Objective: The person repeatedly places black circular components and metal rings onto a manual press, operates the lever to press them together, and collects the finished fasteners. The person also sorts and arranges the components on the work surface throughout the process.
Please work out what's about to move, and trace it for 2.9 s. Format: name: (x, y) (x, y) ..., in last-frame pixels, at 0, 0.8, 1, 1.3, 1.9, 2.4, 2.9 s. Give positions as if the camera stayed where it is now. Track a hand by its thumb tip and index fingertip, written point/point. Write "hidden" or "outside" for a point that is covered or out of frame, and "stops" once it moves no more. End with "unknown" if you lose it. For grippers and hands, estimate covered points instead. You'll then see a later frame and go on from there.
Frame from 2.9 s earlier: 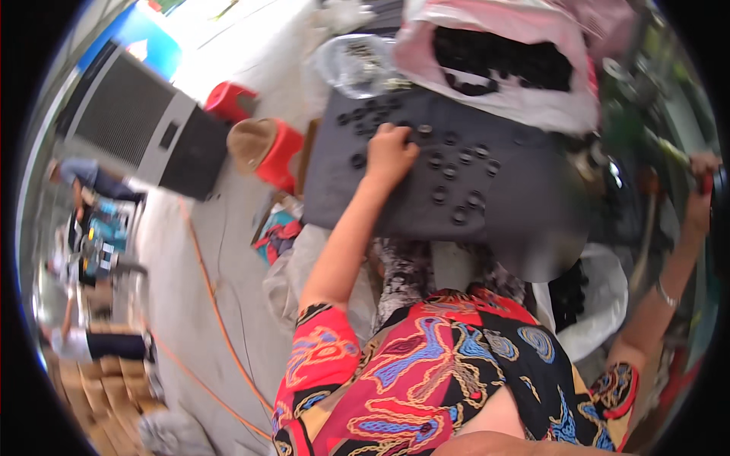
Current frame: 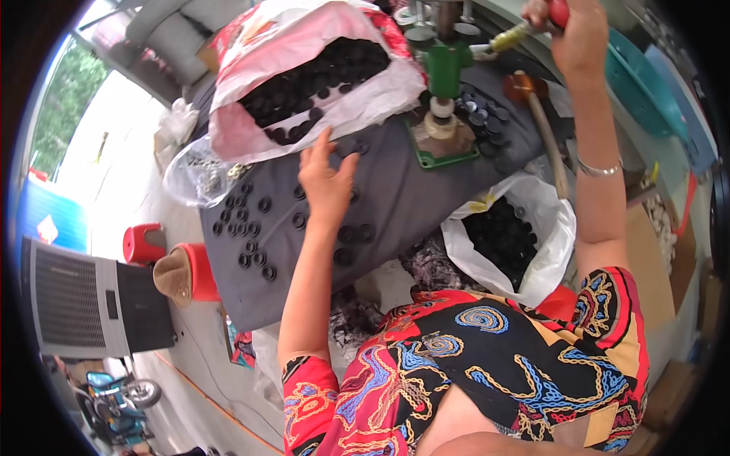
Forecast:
press lever with red knob: (513, 35) (524, 56) (517, 82) (509, 96) (504, 30) (502, 20) (513, 19)
left hand: (353, 158)/(332, 129) (448, 127)/(420, 91) (447, 131)/(418, 94) (426, 168)/(413, 134) (364, 226)/(356, 200) (366, 195)/(355, 166) (380, 192)/(368, 166)
right hand: outside (580, 43)/(573, 55) (567, 118)/(556, 126) (551, 141)/(545, 147) outside outside outside

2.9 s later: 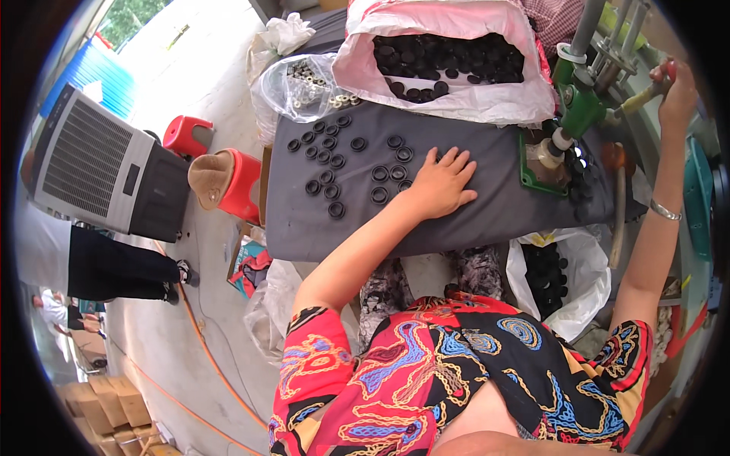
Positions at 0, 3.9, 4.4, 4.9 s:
left hand: (471, 185)/(470, 157) (461, 176)/(460, 160) (470, 191)/(464, 184) (460, 181)/(453, 177)

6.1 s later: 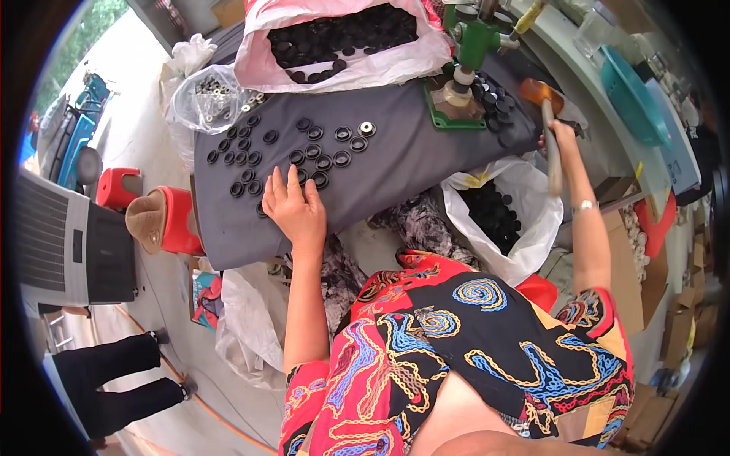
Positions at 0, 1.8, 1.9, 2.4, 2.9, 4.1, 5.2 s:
press lever with red knob: (529, 16) (529, 16) (529, 16) (529, 16) (535, 25) (541, 20) (548, 62)
orange-headed mallet: (550, 131) (553, 129) (546, 121) (541, 110) stops
black round cap: (367, 130) (367, 130) (367, 130) (367, 130) (371, 128) (381, 122) hidden
left hand: (310, 182)/(294, 165) (358, 146)/(354, 141) (360, 146)/(358, 142) (351, 148)/(351, 144) (362, 151)/(358, 134) (380, 134)/(379, 112) (460, 104)/(449, 67)
right hand: (548, 126)/(545, 130) (538, 118)/(538, 114) (535, 111)/(538, 110) (547, 33)/(540, 33) outside outside (581, 116)/(571, 114)

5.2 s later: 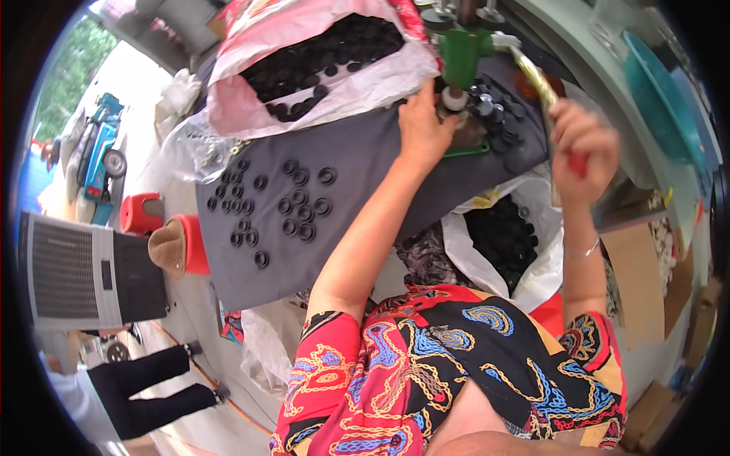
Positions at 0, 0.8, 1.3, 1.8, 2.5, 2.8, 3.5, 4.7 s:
press lever with red knob: (538, 82) (523, 11) (530, 17) (513, 22) (490, 9) stops
black round cap: hidden (314, 94) (321, 100) (363, 189) stops
left hand: (452, 120)/(434, 82) (315, 95)/(310, 90) (323, 104)/(321, 100) (332, 168)/(332, 159) (215, 210)/(215, 207) (207, 201)/(208, 196) (211, 195)/(209, 192) (212, 192)/(213, 187)

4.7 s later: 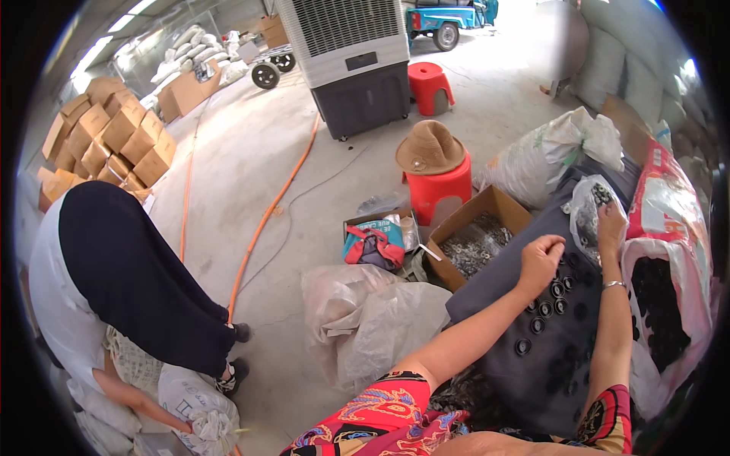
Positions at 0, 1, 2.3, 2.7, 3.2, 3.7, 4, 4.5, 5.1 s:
handful of metal rings: hidden hidden (514, 420) (515, 421) (529, 420) (528, 395) (526, 378) (525, 371) (531, 375)
small metal ring: hidden hidden (591, 426) (591, 411) hidden hidden hidden (580, 415) (580, 415)
left hand: (559, 243)/(561, 241) (549, 327)/(562, 331) (532, 402)/(534, 408) (535, 406)/(536, 410) (551, 406)/(547, 411) (542, 402)/(540, 403) (543, 359)/(544, 364) (541, 350)/(542, 357) (545, 358)/(546, 363)
right hand: (603, 211)/(603, 208) (554, 349)/(558, 353) (585, 421)/(591, 413) (584, 406)/(591, 398) (593, 404)/(598, 399) (584, 407)/(590, 404) (580, 401)/(587, 397) (622, 320)/(630, 305) (630, 325)/(635, 316)

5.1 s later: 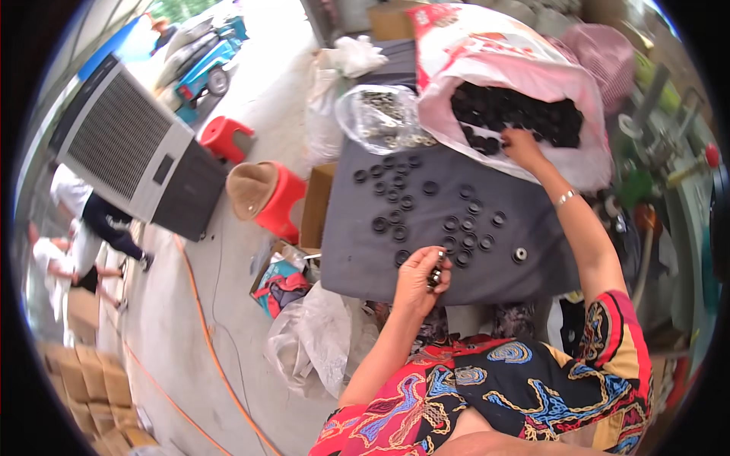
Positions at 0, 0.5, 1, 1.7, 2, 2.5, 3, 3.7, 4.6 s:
black round cap: (504, 142) (512, 189) (522, 218) (522, 218) (522, 218) (522, 218) (517, 215) (505, 229) (505, 229)
handful of metal rings: (436, 271) (431, 271) (462, 280) (471, 291) (468, 291) (448, 279) (449, 283) (423, 263) (426, 270)
small metal ring: hidden hidden hidden hidden (494, 270) (521, 211) (517, 212) (506, 227) (506, 227)
left hand: (431, 250)/(438, 251) (429, 247)/(435, 250) (459, 253)/(465, 260) (471, 260)/(473, 269) (465, 259)/(474, 267) (438, 251)/(455, 253) (441, 254)/(457, 257) (418, 238)/(431, 240) (420, 246)/(435, 247)
right hand: (503, 148)/(500, 138) (514, 195)/(511, 187) (478, 273)/(473, 259) (488, 281)/(485, 264) (495, 269)/(497, 259) (522, 215)/(519, 205) (522, 215)/(523, 210) (506, 159)/(503, 153) (499, 130)/(500, 118)

